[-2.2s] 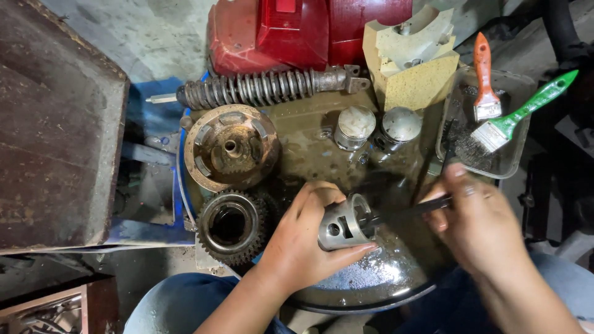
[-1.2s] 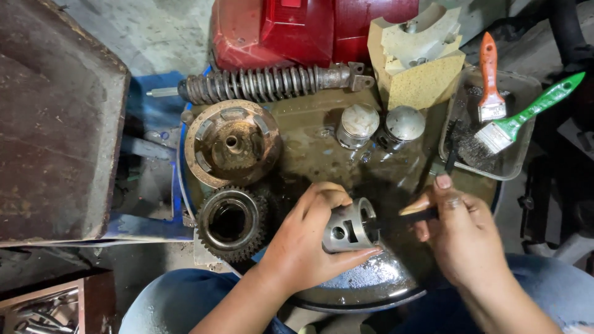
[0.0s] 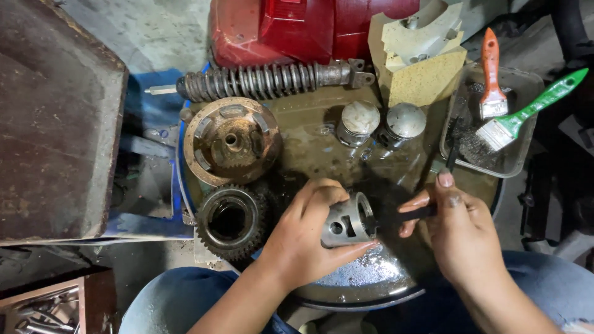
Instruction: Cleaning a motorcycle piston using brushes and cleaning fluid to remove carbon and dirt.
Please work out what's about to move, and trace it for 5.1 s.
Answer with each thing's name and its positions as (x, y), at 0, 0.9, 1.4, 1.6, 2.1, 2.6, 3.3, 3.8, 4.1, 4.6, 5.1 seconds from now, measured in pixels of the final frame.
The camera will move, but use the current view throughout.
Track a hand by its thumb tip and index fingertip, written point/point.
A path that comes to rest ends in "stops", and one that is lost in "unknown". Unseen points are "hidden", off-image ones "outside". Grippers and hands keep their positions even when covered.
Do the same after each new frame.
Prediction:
thin black wire brush: (413, 214) (412, 210) (425, 202) (410, 209) (422, 203) (425, 201) (422, 201) (421, 200) (424, 198) (424, 203) (419, 219)
left hand: (371, 245)/(344, 202) (374, 246)/(352, 203) (376, 247)/(350, 201) (376, 245)/(350, 202) (375, 248)/(350, 203) (375, 248)/(349, 202) (376, 250)/(353, 205) (377, 249)/(352, 203) (378, 250)/(352, 203) (380, 250)/(356, 206) (380, 255)/(355, 210)
right hand: (444, 173)/(400, 212) (453, 171)/(403, 204) (486, 162)/(431, 192) (450, 175)/(403, 202) (477, 163)/(423, 193) (484, 158)/(433, 189) (472, 159)/(426, 191) (470, 160)/(427, 188) (479, 154)/(432, 185) (485, 161)/(433, 192) (458, 200)/(407, 214)

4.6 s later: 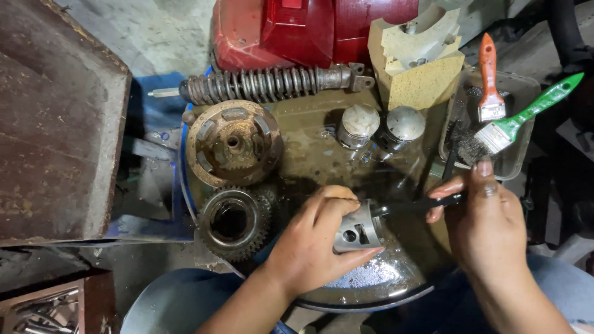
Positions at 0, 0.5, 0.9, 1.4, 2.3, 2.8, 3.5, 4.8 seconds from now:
silver piston with port windows: (356, 227) (356, 229) (343, 221) (344, 230) (343, 230) (347, 233) (352, 241) (348, 227)
thin black wire brush: (424, 205) (419, 220) (404, 232) (409, 234) (408, 248) (407, 246) (418, 227) (422, 211)
left hand: (381, 251)/(357, 207) (381, 256)/(356, 211) (371, 254)/(338, 201) (367, 271)/(343, 211) (366, 270)/(347, 211) (369, 274)/(351, 213) (374, 280)/(355, 222) (376, 260)/(346, 208)
right hand: (484, 164)/(433, 193) (457, 202)/(407, 216) (455, 268)/(410, 238) (471, 267)/(414, 238) (482, 259)/(414, 250) (490, 251)/(413, 251) (466, 194)/(409, 226) (483, 156)/(438, 196)

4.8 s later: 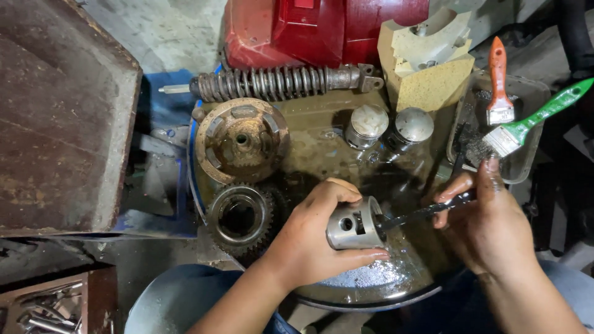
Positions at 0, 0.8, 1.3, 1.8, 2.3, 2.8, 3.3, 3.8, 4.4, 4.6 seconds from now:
silver piston with port windows: (355, 225) (355, 222) (360, 226) (361, 228) (363, 230) (365, 233) (366, 235) (367, 236) (355, 221) (355, 224)
left hand: (383, 258)/(354, 206) (381, 255)/(351, 203) (386, 253)/(362, 205) (385, 249)/(365, 209) (387, 253)/(364, 209) (390, 261)/(366, 213) (392, 267)/(366, 219) (395, 268)/(370, 219) (380, 252)/(344, 199) (381, 257)/(347, 204)
right hand: (492, 157)/(445, 197) (504, 160)/(445, 197) (474, 169)/(419, 201) (465, 174)/(414, 204) (475, 174)/(417, 202) (483, 187)/(426, 214) (500, 177)/(441, 206) (493, 171)/(445, 204) (509, 191)/(446, 201) (428, 221)/(410, 215)

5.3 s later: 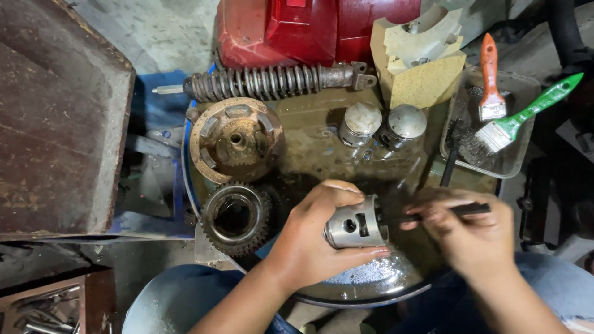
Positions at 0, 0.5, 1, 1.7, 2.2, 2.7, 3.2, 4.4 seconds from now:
thin black wire brush: (427, 215) (424, 209) (442, 200) (452, 203) (443, 206) (420, 205) (428, 202) (431, 200)
right hand: (427, 212)/(417, 217) (426, 210)/(420, 208) (455, 181)/(447, 188) (474, 168)/(460, 183) (452, 177)/(441, 160) (417, 190)/(420, 217) (428, 182)/(412, 184) (437, 175)/(414, 175)

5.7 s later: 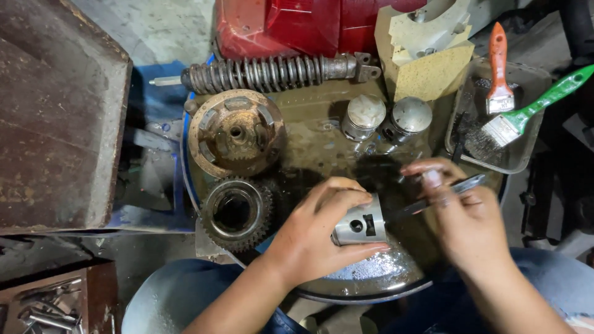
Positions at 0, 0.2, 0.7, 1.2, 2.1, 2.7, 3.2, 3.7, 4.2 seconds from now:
thin black wire brush: (428, 202) (436, 199) (448, 195) (454, 194) (427, 201) (443, 201) (444, 200) (442, 199) (425, 198)
right hand: (431, 175)/(408, 181) (442, 170)/(418, 172) (467, 160)/(441, 170) (480, 160)/(446, 165) (441, 177)/(411, 175) (465, 165)/(433, 169) (470, 171)/(431, 162) (461, 176)/(431, 173) (434, 179)/(406, 195)

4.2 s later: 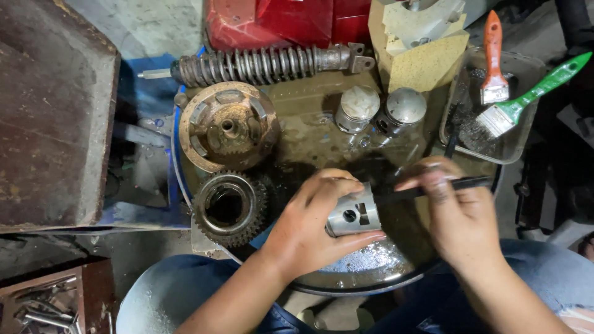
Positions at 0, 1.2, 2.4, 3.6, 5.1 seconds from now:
silver piston with port windows: (354, 211) (345, 189) (356, 186) (360, 195) (359, 211)
thin black wire brush: (420, 191) (469, 181) (454, 157) (431, 199) (411, 198)
left hand: (381, 238)/(360, 191) (368, 207)/(336, 177) (368, 218)/(343, 172) (377, 224)/(366, 174) (386, 245)/(366, 193)
right hand: (429, 172)/(401, 188) (527, 183)/(516, 185) (485, 170)/(468, 160) (451, 221)/(436, 202) (405, 211)/(409, 207)

